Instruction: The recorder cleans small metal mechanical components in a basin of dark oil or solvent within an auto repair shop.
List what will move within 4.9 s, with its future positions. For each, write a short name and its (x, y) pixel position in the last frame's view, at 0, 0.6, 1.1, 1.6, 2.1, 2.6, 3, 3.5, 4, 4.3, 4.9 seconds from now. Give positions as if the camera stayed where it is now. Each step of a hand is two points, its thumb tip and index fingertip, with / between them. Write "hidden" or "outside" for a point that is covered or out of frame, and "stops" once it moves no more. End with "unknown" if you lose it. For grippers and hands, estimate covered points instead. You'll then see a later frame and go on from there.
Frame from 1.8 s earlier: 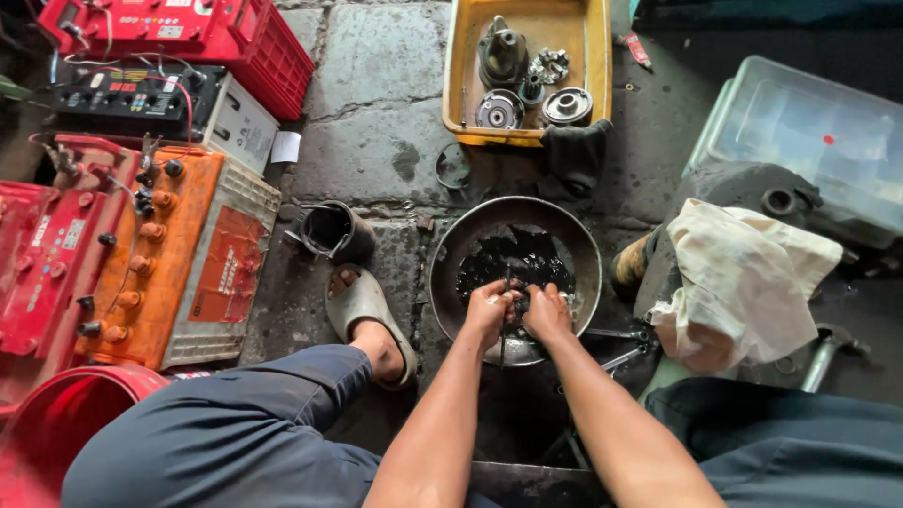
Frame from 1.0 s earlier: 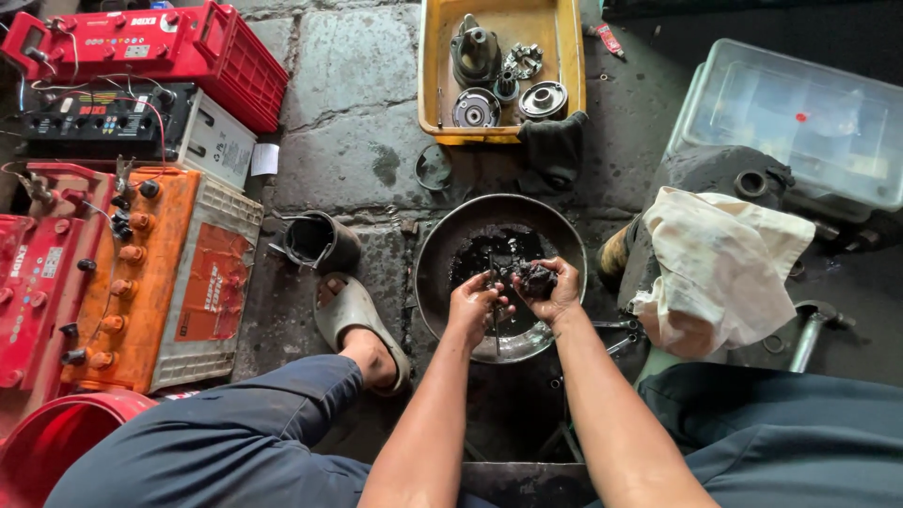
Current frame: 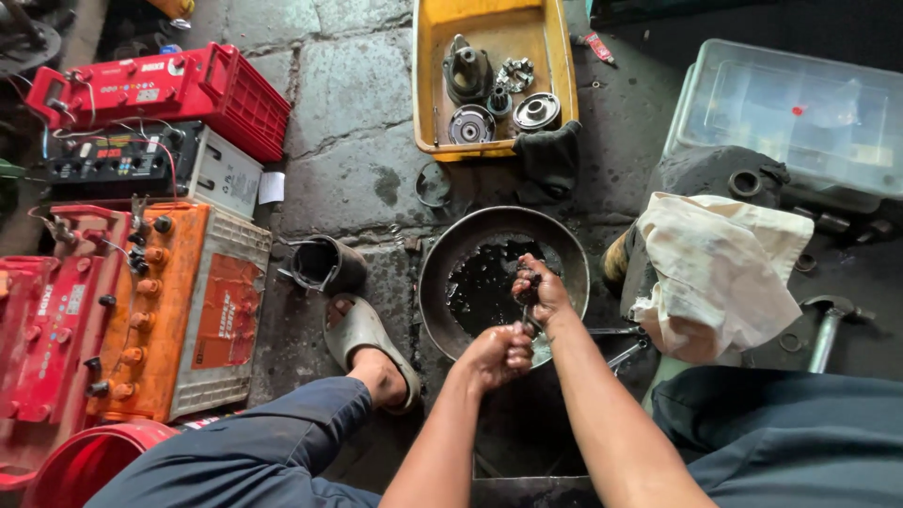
long thin metal bolt: (526, 317) (520, 321) (516, 314) (518, 305) (534, 339) (537, 344) (540, 347) (544, 352) (532, 342) (525, 336) (525, 335)
dark oily scrubbing wad: (528, 286) (522, 281) (520, 283) (522, 285) (524, 295) (521, 287) (522, 305) (535, 304) (519, 294) (522, 296) (519, 289)
left hand: (526, 327)/(527, 329) (531, 338)/(517, 339) (530, 326)/(519, 325) (525, 322)/(522, 326) (527, 350)/(530, 352) (527, 322)/(515, 320) (525, 358)/(521, 341) (555, 379)/(552, 383) (540, 341)/(528, 334) (540, 350)/(516, 351) (530, 339)/(525, 341)
right hand: (528, 255)/(525, 259) (505, 265)/(510, 269) (502, 266)/(508, 269) (505, 268)/(510, 271) (514, 269)/(516, 271) (502, 278)/(507, 278) (504, 302)/(510, 298) (511, 294)/(520, 297) (502, 289)/(509, 292) (505, 285)/(512, 288) (508, 272)/(506, 281)

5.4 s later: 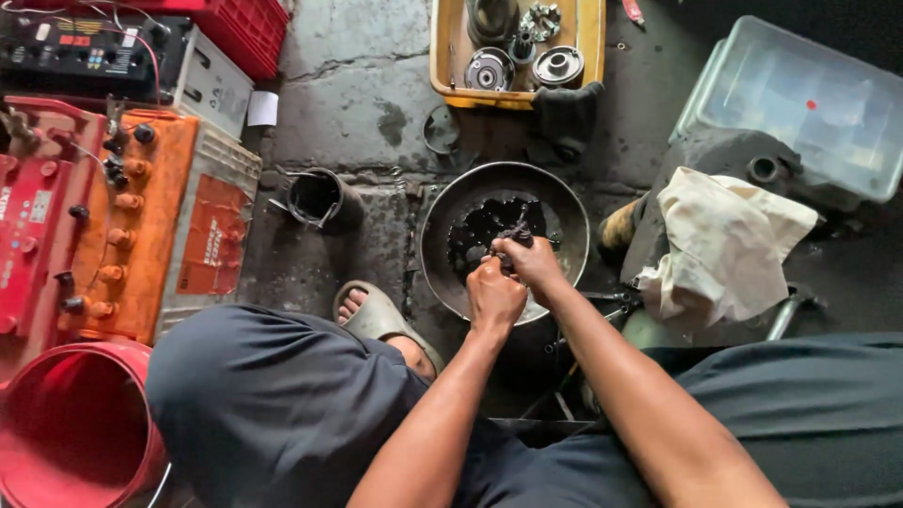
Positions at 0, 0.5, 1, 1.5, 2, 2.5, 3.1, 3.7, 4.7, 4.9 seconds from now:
long thin metal bolt: (523, 278) (531, 264) (532, 265) (534, 266) (517, 228) (481, 245) (483, 248) (459, 232) (463, 266) (470, 279)
dark oily scrubbing wad: (515, 243) (535, 229) (522, 235) (539, 222) (519, 232) (537, 229) (507, 269) (515, 273) (517, 267) (522, 265)
left hand: (508, 270)/(507, 266) (531, 276)/(536, 272) (508, 274)/(512, 268) (534, 278)/(537, 275) (505, 261)/(508, 265) (494, 260)/(491, 255) (490, 241)/(492, 235) (473, 225)/(469, 219) (460, 269)/(456, 273) (477, 290)/(477, 295)
right hand: (497, 244)/(493, 252) (540, 204)/(521, 223) (504, 229)/(503, 244) (537, 201)/(522, 222) (503, 229)/(493, 242) (529, 212)/(527, 211) (513, 285)/(504, 271) (510, 260)/(509, 258) (518, 241)/(513, 253) (518, 231)/(516, 241)

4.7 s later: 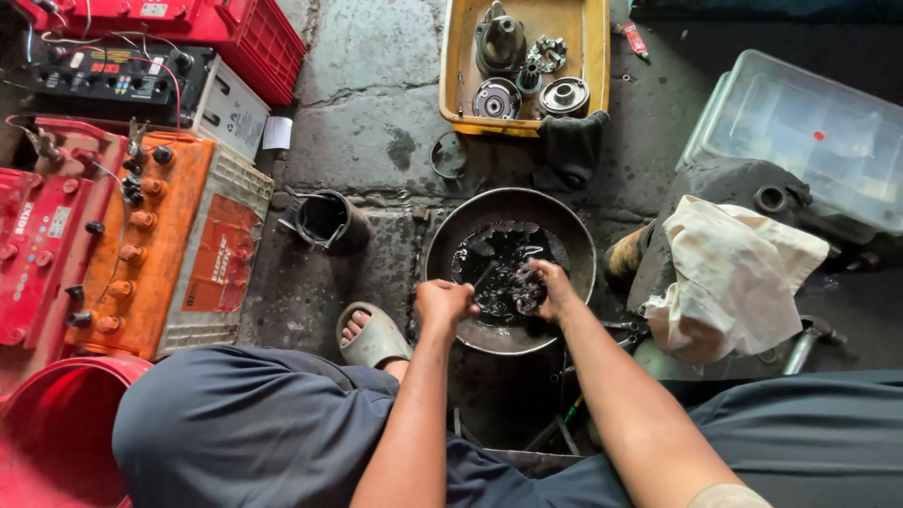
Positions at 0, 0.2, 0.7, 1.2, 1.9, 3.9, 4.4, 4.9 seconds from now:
long thin metal bolt: (474, 285) (481, 298) (497, 277) (517, 283) (526, 315) hidden hidden hidden
left hand: (471, 288)/(467, 292) (488, 309)/(487, 315) (498, 303)/(500, 307) (515, 316)/(514, 318) (528, 343)/(526, 350) unknown
right hand: (530, 260)/(525, 272) (530, 250)/(528, 260) (523, 248)/(513, 262) (499, 263)/(504, 272) (511, 249)/(511, 253) (513, 245)/(520, 263) (511, 250)/(515, 266) (507, 241)/(516, 261)

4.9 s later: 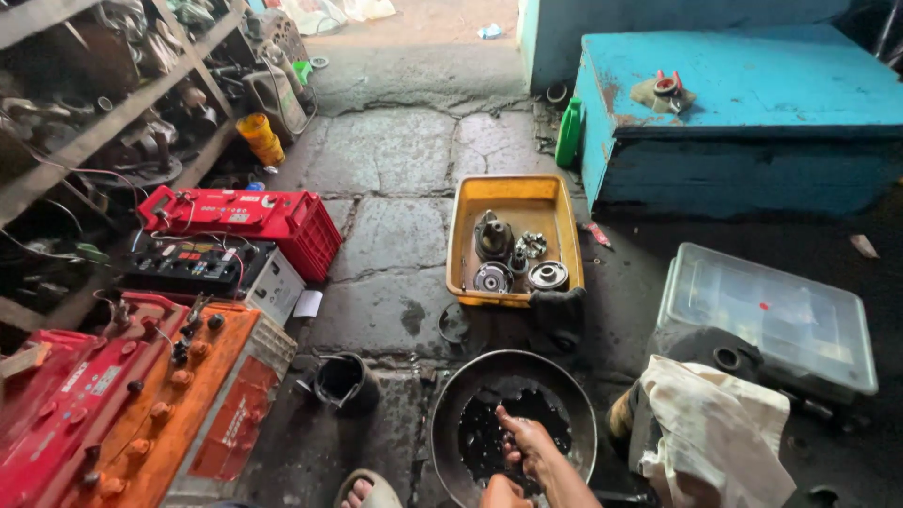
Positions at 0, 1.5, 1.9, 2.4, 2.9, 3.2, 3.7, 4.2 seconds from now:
long thin metal bolt: hidden (530, 498) (529, 505) (525, 500) (514, 492) (515, 494) (511, 485) (514, 493)
dark oily scrubbing wad: (514, 446) (513, 434) (514, 442) (515, 437) (541, 436) (537, 441) (528, 423) (521, 432)
left hand: (528, 503)/(513, 494) (537, 493)/(534, 497) (534, 490)/(533, 498) (526, 484)/(530, 491) (519, 490)/(516, 495) (519, 493)/(520, 499) (516, 491)/(514, 496) (518, 483)/(517, 492)
right hand: (499, 410)/(510, 430) (501, 403)/(505, 416) (502, 403)/(507, 422) (507, 400)/(507, 423) (534, 447)/(540, 423) (530, 456)/(524, 444) (531, 396)/(524, 411) (531, 405)/(521, 412)

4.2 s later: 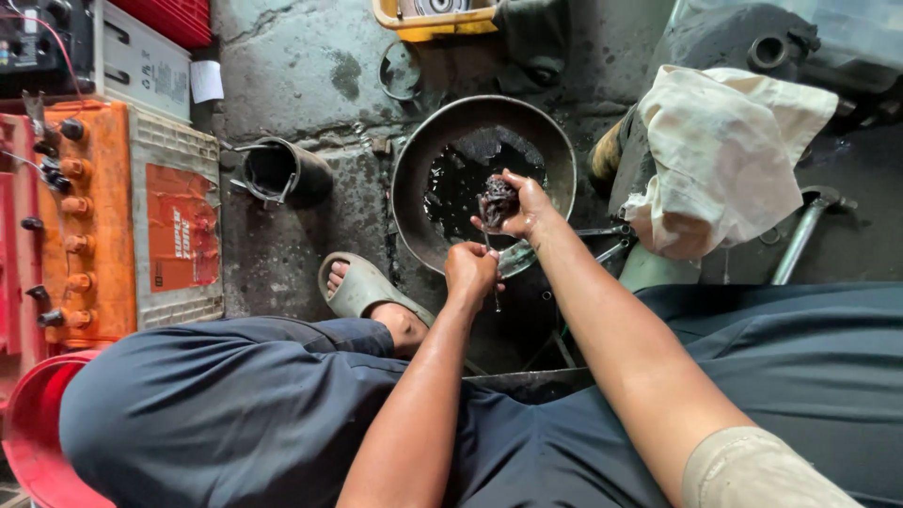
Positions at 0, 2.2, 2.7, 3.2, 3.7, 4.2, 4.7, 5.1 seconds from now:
long thin metal bolt: (491, 261) hidden hidden hidden hidden hidden (521, 255) (479, 240)
dark oily scrubbing wad: (497, 200) (505, 212) (505, 214) (504, 218) (502, 220) (500, 223) (531, 209) (531, 177)
right hand: (505, 169)/(494, 179) (496, 171)/(507, 199) (493, 174)/(508, 201) (493, 178)/(508, 204) (488, 183)/(508, 208) (486, 185)/(503, 211) (519, 186)/(525, 193) (528, 186)/(523, 162)

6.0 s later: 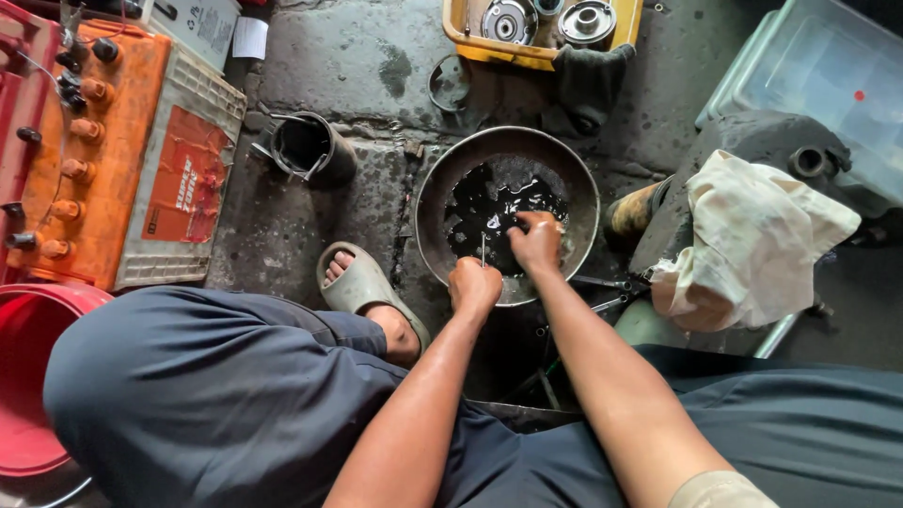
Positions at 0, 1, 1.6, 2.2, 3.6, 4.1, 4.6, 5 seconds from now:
long thin metal bolt: (483, 264) (518, 234) (529, 216) (537, 203) (518, 193) (535, 207) (523, 214) (523, 241)
dark oily scrubbing wad: (523, 226) (540, 223) (523, 236) (527, 243) (549, 261) (556, 248) (574, 274) (569, 257)
left hand: (486, 268)/(484, 265) (513, 229)/(517, 221) (526, 205)/(534, 199) (533, 196)/(547, 186) (516, 188)/(523, 185) (535, 204)/(541, 203) (523, 206)/(529, 208) (524, 228)/(534, 230)
right hand: (513, 236)/(517, 216) (526, 228)/(524, 226) (507, 217)/(514, 240) (514, 198)/(516, 231) (534, 268)/(534, 261) (555, 251)/(558, 239) (576, 246)/(570, 251) (557, 241)/(556, 251)

